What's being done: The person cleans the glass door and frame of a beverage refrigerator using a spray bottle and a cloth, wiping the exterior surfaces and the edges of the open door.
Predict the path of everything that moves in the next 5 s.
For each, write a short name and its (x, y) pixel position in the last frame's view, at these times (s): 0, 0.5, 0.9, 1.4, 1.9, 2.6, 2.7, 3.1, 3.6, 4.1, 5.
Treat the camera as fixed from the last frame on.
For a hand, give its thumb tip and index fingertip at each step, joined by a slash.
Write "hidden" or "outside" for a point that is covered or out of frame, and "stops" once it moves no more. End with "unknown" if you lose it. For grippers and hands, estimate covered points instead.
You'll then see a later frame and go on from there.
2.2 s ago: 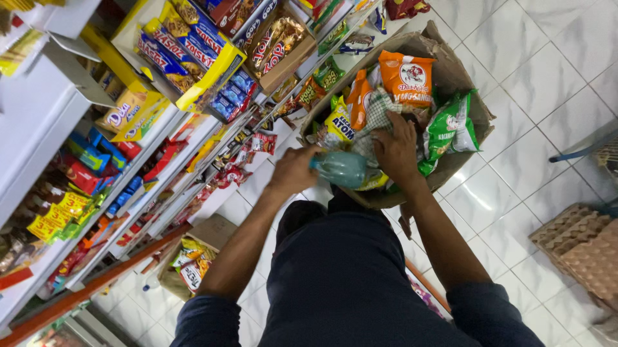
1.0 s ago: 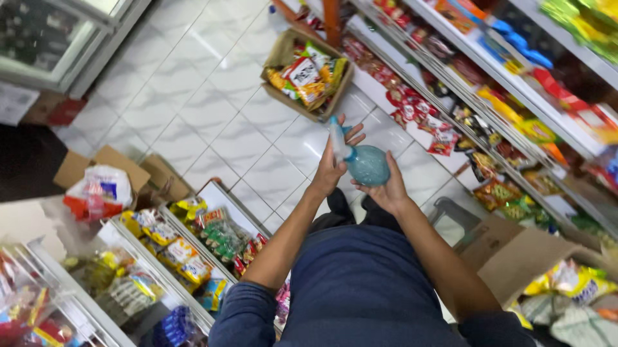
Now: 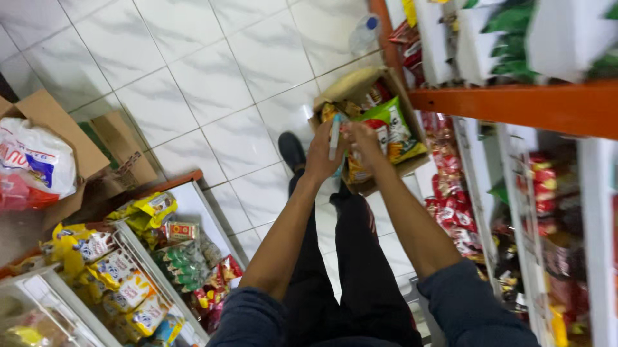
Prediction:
blue spray bottle: (335, 154) (303, 120) (279, 118) outside hidden hidden hidden hidden hidden hidden hidden
folded yellow cloth: (351, 84) (350, 84) (331, 86) (168, 23) outside hidden hidden hidden hidden hidden hidden
left hand: (346, 135)/(338, 118) (312, 106)/(306, 97) (286, 91)/(285, 79) outside unknown
right hand: (351, 124)/(348, 126) (340, 82)/(344, 85) (330, 90)/(329, 91) outside unknown

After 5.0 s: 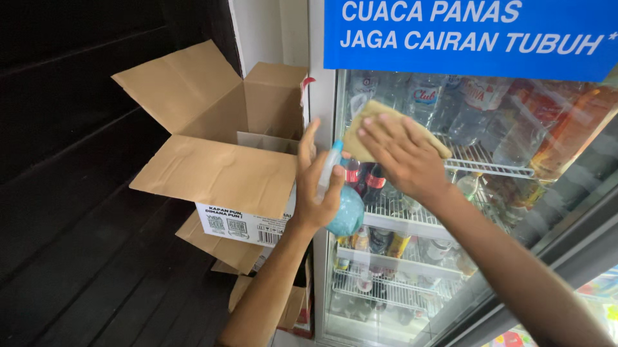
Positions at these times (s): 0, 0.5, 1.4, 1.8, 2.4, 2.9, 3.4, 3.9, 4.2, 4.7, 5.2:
blue spray bottle: (342, 199) (335, 202) (342, 201) (357, 204) (437, 217) (478, 227) (493, 230) (453, 222) (379, 216) (334, 215) (357, 215)
folded yellow cloth: (388, 133) (381, 134) (402, 116) (369, 116) (590, 104) outside outside (502, 114) (420, 102) (373, 134) (373, 128)
left hand: (341, 166)/(346, 157) (338, 164)/(344, 162) (348, 175)/(354, 168) (367, 178)/(363, 167) (465, 188)/(457, 185) (513, 198)/(501, 192) (529, 195)/(513, 191) (473, 193)/(463, 184) (380, 187)/(375, 180) (343, 185)/(344, 176) (365, 189)/(366, 175)
right hand: (382, 148)/(362, 129) (374, 151)/(347, 132) (407, 129)/(394, 118) (364, 139)/(346, 113) (582, 133)/(603, 92) (615, 127)/outside outside (498, 132)/(495, 96) (418, 117)/(402, 85) (368, 146)/(348, 126) (364, 148)/(351, 116)

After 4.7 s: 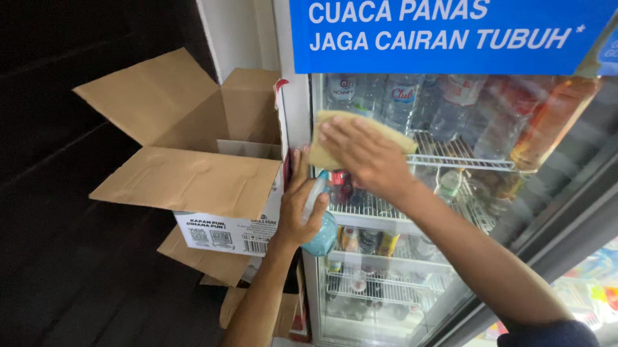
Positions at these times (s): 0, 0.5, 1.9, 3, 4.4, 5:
blue spray bottle: (319, 224) (341, 222) (408, 224) (340, 233) (409, 251) (335, 237)
folded yellow cloth: (352, 139) (352, 132) (447, 147) (349, 150) (485, 187) (337, 166)
left hand: (326, 192)/(327, 182) (347, 196)/(349, 180) (407, 204)/(404, 192) (332, 209)/(335, 196) (423, 233)/(418, 225) (322, 220)/(323, 202)
right hand: (348, 151)/(326, 132) (345, 153)/(328, 121) (441, 159)/(441, 129) (343, 158)/(326, 139) (479, 204)/(484, 173) (335, 179)/(319, 157)

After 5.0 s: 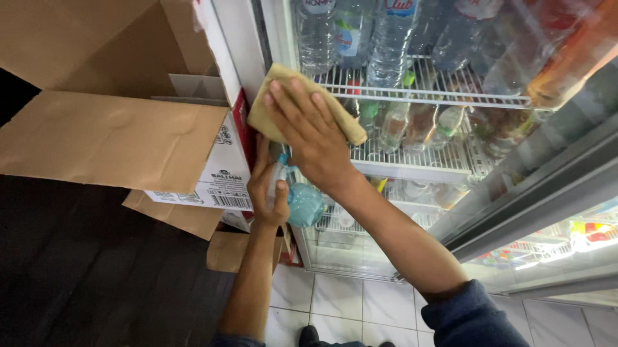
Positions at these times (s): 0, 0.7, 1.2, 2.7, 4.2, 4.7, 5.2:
blue spray bottle: (299, 196) (414, 216) (441, 222) (427, 214) (319, 204) (427, 208) (417, 209)
folded yellow cloth: (297, 108) (479, 143) (518, 160) (511, 166) (326, 157) (477, 168) (445, 162)
left hand: (280, 179)/(287, 152) (428, 201)/(427, 184) (454, 206)/(451, 193) (438, 182)/(441, 174) (302, 196)/(291, 170) (432, 201)/(428, 174) (408, 196)/(406, 166)
right hand: (297, 126)/(272, 97) (477, 154)/(466, 134) (502, 178)/(529, 144) (512, 184)/(517, 154) (317, 167)/(299, 150) (466, 182)/(476, 157) (432, 179)/(434, 152)

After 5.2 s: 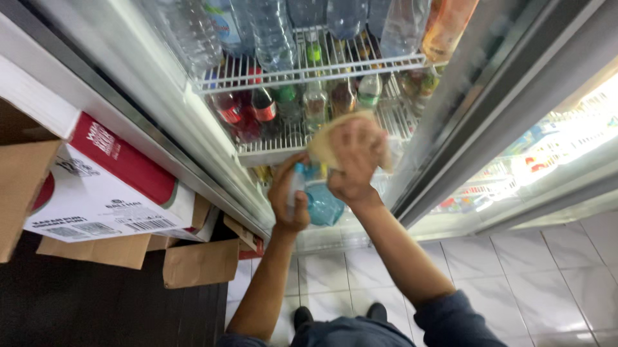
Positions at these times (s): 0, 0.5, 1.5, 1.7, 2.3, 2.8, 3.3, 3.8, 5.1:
blue spray bottle: (318, 200) (294, 200) (266, 220) (311, 217) (331, 221) (240, 234) (248, 236) (289, 228) (332, 224)
folded yellow cloth: (348, 141) (364, 122) (279, 169) (333, 163) (382, 163) (250, 173) (284, 181) (297, 183) (346, 177)
left hand: (300, 191)/(303, 156) (283, 196)/(286, 160) (250, 218)/(258, 189) (306, 209)/(311, 184) (331, 212)/(334, 190) (217, 230)/(224, 205) (231, 230)/(240, 207) (274, 223)/(275, 195) (330, 216)/(327, 195)
right hand: (338, 162)/(337, 132) (341, 142)/(362, 105) (267, 183)/(255, 168) (318, 178)/(318, 161) (373, 177)/(384, 152) (249, 183)/(227, 171) (282, 195)/(270, 182) (303, 190)/(284, 182) (339, 187)/(344, 166)

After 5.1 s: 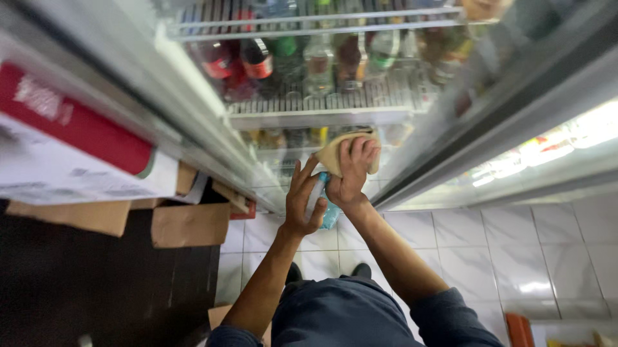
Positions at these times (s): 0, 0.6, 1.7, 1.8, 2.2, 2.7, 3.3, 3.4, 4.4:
blue spray bottle: (327, 206) (215, 214) (238, 214) (251, 213) (291, 211) (332, 212) (272, 219) (260, 220) (312, 226)
folded yellow cloth: (348, 153) (225, 151) (276, 166) (293, 165) (383, 166) (401, 164) (283, 170) (268, 170) (358, 175)
left hand: (326, 199)/(325, 174) (189, 213)/(198, 184) (221, 206)/(236, 184) (237, 205)/(252, 183) (284, 202)/(293, 181) (334, 201)/(342, 183) (262, 204)/(259, 179) (247, 207)/(243, 182) (310, 207)/(316, 186)
right hand: (338, 163)/(346, 141) (228, 163)/(197, 149) (273, 178)/(245, 169) (296, 174)/(267, 167) (384, 175)/(379, 155) (399, 179)/(415, 150) (284, 180)/(271, 164) (270, 180)/(252, 165) (355, 186)/(337, 173)

